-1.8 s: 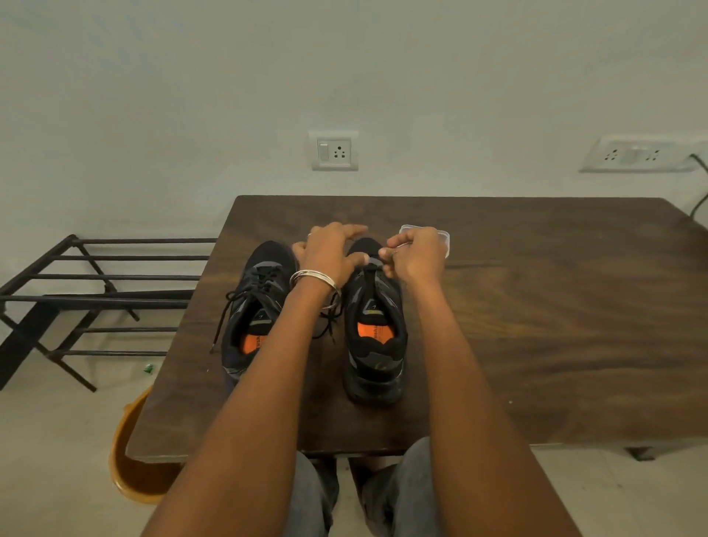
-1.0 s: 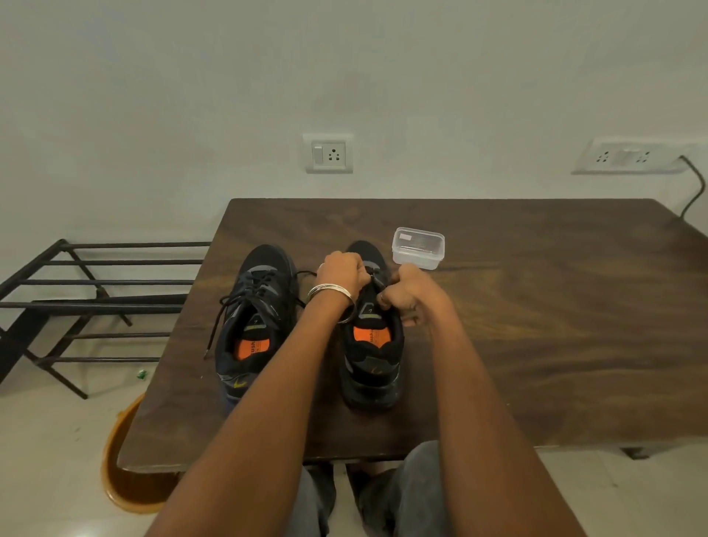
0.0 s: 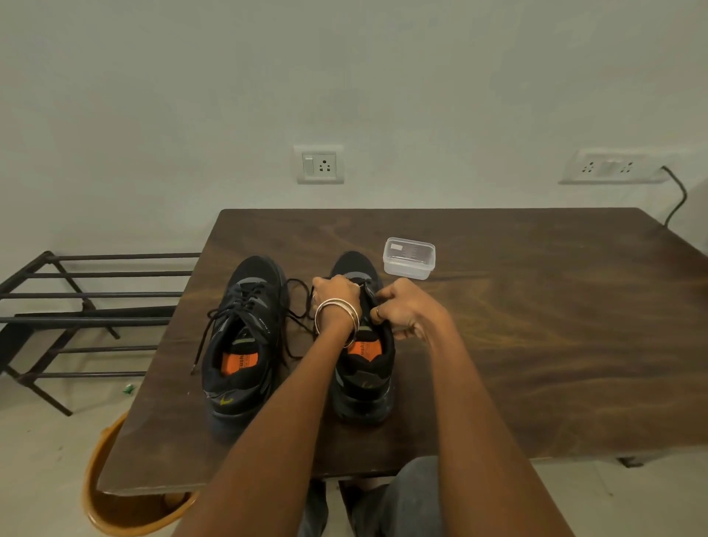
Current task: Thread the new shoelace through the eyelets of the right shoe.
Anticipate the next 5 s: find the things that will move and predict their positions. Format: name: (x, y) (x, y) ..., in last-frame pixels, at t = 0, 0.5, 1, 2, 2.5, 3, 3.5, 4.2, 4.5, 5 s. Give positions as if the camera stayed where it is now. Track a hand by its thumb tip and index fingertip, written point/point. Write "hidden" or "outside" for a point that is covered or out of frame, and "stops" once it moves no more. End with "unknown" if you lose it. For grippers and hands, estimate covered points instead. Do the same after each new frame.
black shoelace: (299, 304) (299, 304) (299, 304) (362, 286) (397, 265) (370, 282) (410, 244) (394, 269) (421, 256) (412, 302)
left hand: (348, 285)/(344, 289) (346, 291)/(343, 285) (351, 283)/(351, 287) (368, 298)/(356, 296) (372, 303)/(343, 299) (369, 304)/(347, 303) (371, 303)/(343, 309) (368, 303)/(335, 306) (369, 302)/(338, 303) (373, 312)/(353, 297)
right hand: (375, 318)/(367, 310) (381, 312)/(370, 308) (379, 314)/(368, 316) (371, 278)/(375, 287) (445, 197)/(437, 195) (378, 272)/(380, 282) (443, 223)/(439, 216) (404, 249)/(398, 256) (452, 240)/(445, 249) (409, 264)/(410, 266)

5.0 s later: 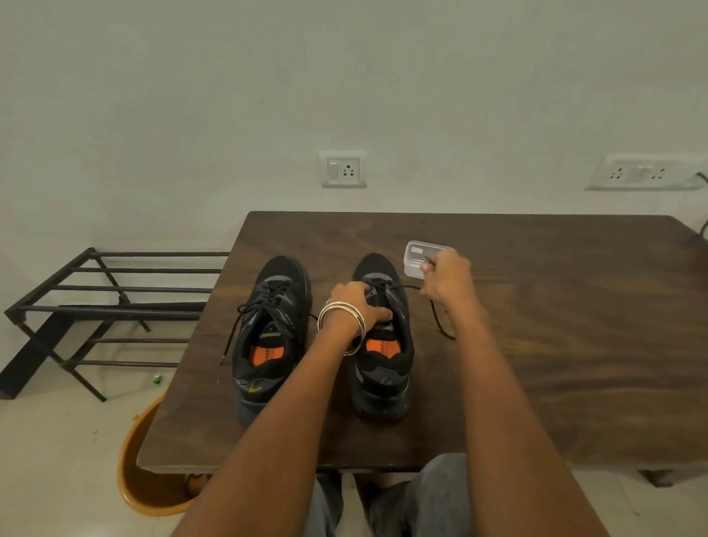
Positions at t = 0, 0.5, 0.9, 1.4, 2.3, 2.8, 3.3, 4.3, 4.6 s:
black shoelace: (431, 303) (454, 324) (442, 325) (456, 323) (360, 269) (361, 295) (341, 266) (339, 264) (346, 297)
left hand: (393, 312)/(374, 298) (379, 298)/(370, 300) (374, 293)/(373, 295) (362, 286)/(365, 291) (342, 239)/(351, 244) (349, 295)/(340, 304) (327, 228)/(335, 228) (332, 230)/(337, 235) (340, 277)/(335, 277)
right hand: (430, 266)/(430, 268) (386, 285)/(384, 287) (381, 288)/(377, 290) (383, 301)/(371, 300) (373, 304)/(390, 307) (367, 303)/(382, 313) (369, 310)/(383, 305) (368, 308)/(391, 304) (366, 309)/(383, 305)

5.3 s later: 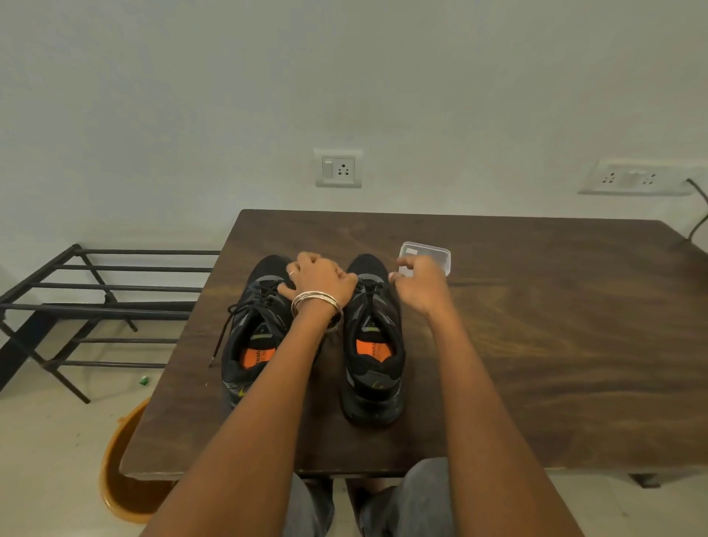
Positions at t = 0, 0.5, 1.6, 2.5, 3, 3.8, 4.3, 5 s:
black shoelace: (352, 288) (347, 269) (369, 250) (374, 271) (313, 292) (314, 302) stops
left hand: (350, 275)/(345, 287) (348, 216)/(360, 229) (358, 249)/(359, 253) (370, 265)/(373, 262) (360, 287)/(364, 298) (371, 294)/(374, 304) (368, 296)/(375, 304) (371, 292)/(370, 297)
right hand: (391, 275)/(396, 263) (359, 252)/(348, 266) (387, 254)/(382, 250) (379, 260)/(379, 263) (387, 318)/(386, 299) (388, 328)/(381, 314) (384, 328)/(379, 316) (380, 319)/(376, 310)

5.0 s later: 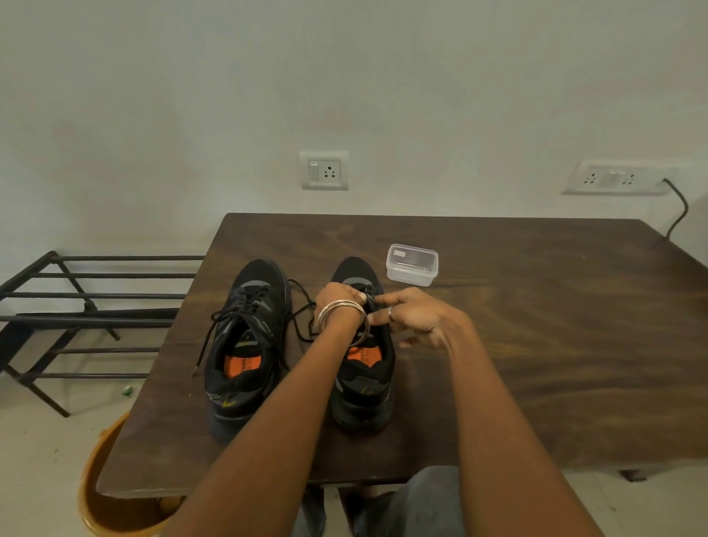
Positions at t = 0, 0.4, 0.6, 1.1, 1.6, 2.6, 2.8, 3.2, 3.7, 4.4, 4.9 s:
black shoelace: (302, 307) (367, 292) (372, 290) (418, 267) (380, 309) (371, 297) (385, 300) (406, 309) (362, 296) (356, 297) (350, 299)
left hand: (359, 295)/(358, 301) (359, 303)/(363, 295) (368, 311)/(356, 300) (369, 307)/(339, 318) (372, 321)/(337, 315) (367, 316)/(334, 289) (367, 320)/(328, 289) (370, 320)/(332, 294) (367, 317)/(352, 308) (352, 306)/(350, 298) (347, 293)/(350, 304)
right hand: (368, 323)/(363, 313) (374, 295)/(373, 300) (389, 280)/(387, 293) (485, 199)/(484, 180) (371, 298)/(380, 307) (372, 294)/(378, 294) (381, 281)/(388, 283) (404, 248)/(409, 255) (369, 291)/(367, 293) (364, 298)/(360, 309) (356, 307)/(355, 311)

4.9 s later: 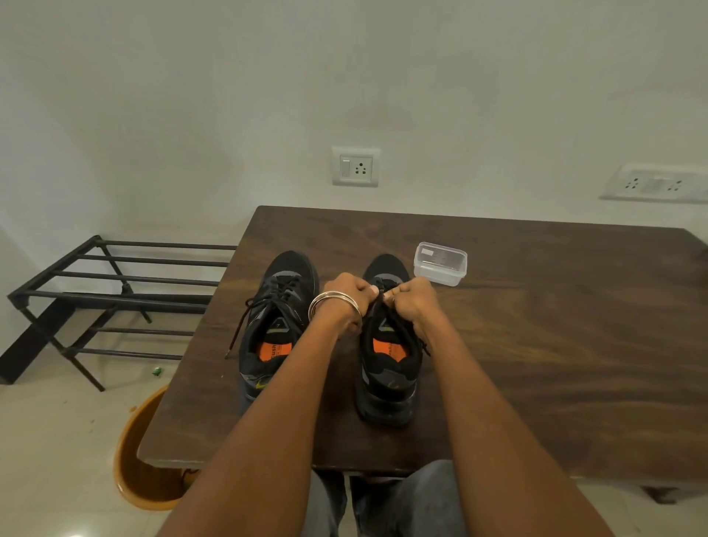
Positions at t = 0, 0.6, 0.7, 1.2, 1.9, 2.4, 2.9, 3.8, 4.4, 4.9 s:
black shoelace: (379, 293) (379, 289) (366, 261) (377, 295) (357, 289) (368, 273) (348, 303) (383, 249) (379, 254) (375, 253)
left hand: (378, 288)/(380, 298) (354, 252)/(353, 263) (341, 220)/(349, 225) (373, 292)/(366, 294) (359, 220)/(366, 221) (353, 251)/(357, 264) (355, 258)/(349, 275) (371, 208)/(382, 224) (347, 261)/(343, 270) (342, 246)/(346, 248)
right hand: (385, 302)/(383, 307) (384, 319)/(403, 287) (388, 324)/(399, 292) (384, 327)/(407, 282) (383, 328)/(404, 283) (383, 325)/(403, 281) (381, 325)/(401, 282) (391, 250)/(379, 259) (435, 253)/(422, 248) (432, 269)/(425, 272)

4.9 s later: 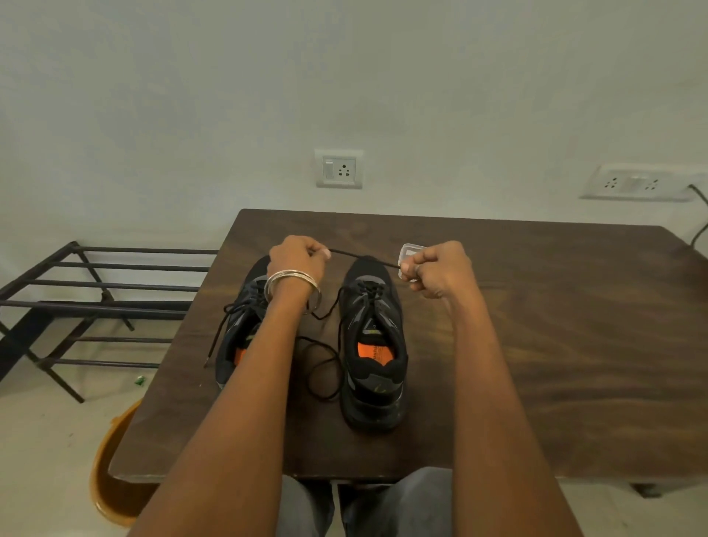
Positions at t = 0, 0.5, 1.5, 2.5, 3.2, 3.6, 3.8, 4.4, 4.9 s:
black shoelace: (356, 256) (374, 273) (305, 330) (382, 295) (441, 261) (407, 324) (412, 297) (420, 336) (423, 319)
left hand: (323, 249)/(326, 252) (375, 270)/(381, 262) (374, 294)/(375, 303) (377, 297)/(375, 303) (376, 318)/(339, 295) (374, 330)/(347, 286) (373, 330)/(347, 290) (375, 331)/(349, 289) (376, 330)/(357, 310)
right hand: (414, 272)/(407, 275) (386, 264)/(391, 258) (393, 324)/(396, 322) (388, 298)/(389, 303) (509, 215)/(498, 210) (396, 310)/(399, 313) (411, 281)/(404, 289) (389, 297)/(388, 299) (416, 274)/(405, 279)

